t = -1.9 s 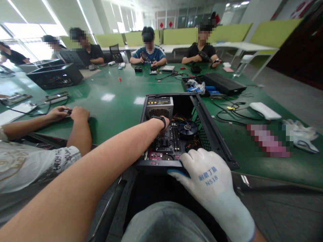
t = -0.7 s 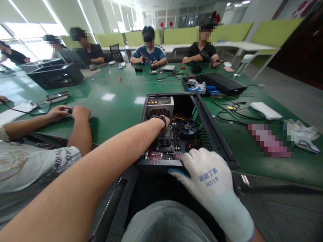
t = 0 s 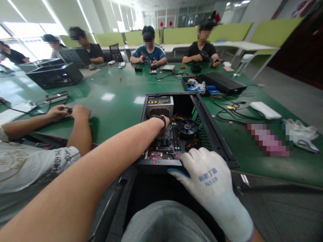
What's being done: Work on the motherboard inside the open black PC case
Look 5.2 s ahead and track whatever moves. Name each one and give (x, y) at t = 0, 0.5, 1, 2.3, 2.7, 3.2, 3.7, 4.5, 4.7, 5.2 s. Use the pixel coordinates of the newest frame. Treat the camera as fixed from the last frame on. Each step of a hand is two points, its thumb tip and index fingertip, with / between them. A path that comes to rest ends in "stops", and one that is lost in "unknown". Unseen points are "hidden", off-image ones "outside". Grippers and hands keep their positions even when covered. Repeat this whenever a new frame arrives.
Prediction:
open black PC case: (181, 134) (181, 134) (181, 134) (180, 134) (180, 133) (175, 124) (169, 97) (175, 118) (176, 128) (178, 134)
left hand: (161, 136)/(163, 129) (161, 136)/(163, 129) (161, 136)/(163, 129) (161, 138)/(163, 129) (164, 136)/(165, 129) (170, 110)/(166, 107) (159, 93)/(154, 92) (167, 113)/(164, 110) (167, 126)/(165, 121) (161, 134)/(163, 127)
right hand: (174, 169)/(184, 162) (174, 168)/(185, 162) (174, 168)/(185, 164) (174, 169)/(185, 162) (176, 169)/(185, 162) (175, 148)/(182, 142) (166, 103)/(170, 97) (173, 136)/(179, 131) (176, 155)/(182, 149) (179, 167)/(184, 161)

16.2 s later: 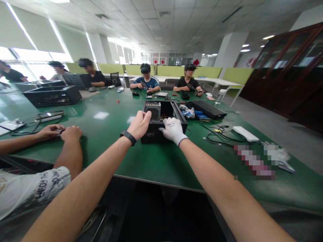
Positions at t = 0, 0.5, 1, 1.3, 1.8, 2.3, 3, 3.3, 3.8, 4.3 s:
open black PC case: (164, 122) (162, 119) (167, 133) (170, 148) (174, 157) stops
left hand: (150, 111)/(147, 118) (146, 120)/(145, 122) (164, 127)/(162, 125) (162, 144)/(159, 141) (159, 160)/(159, 150) (157, 159)/(158, 149) (159, 161)/(159, 149) (156, 161)/(159, 149) (157, 161)/(159, 149) (156, 161)/(158, 152)
right hand: (161, 128)/(165, 123) (161, 125)/(164, 119) (165, 146)/(171, 140) (173, 173)/(178, 166) (178, 193)/(182, 184) stops

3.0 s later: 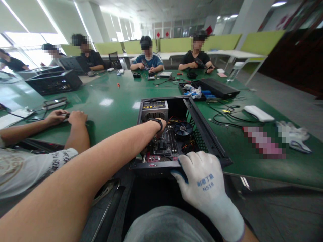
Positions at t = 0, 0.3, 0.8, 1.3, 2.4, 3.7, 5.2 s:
open black PC case: (175, 136) (175, 136) (175, 137) (175, 136) (167, 114) (168, 111) (176, 137)
left hand: (161, 142)/(161, 131) (158, 142)/(161, 131) (158, 142)/(161, 131) (157, 142)/(159, 134) (153, 93)/(150, 103) (151, 107)/(152, 99) (155, 138)/(159, 134)
right hand: (177, 171)/(181, 163) (176, 170)/(181, 163) (177, 171)/(181, 163) (176, 170)/(181, 163) (165, 124)/(172, 119) (166, 123)/(172, 117) (176, 169)/(180, 161)

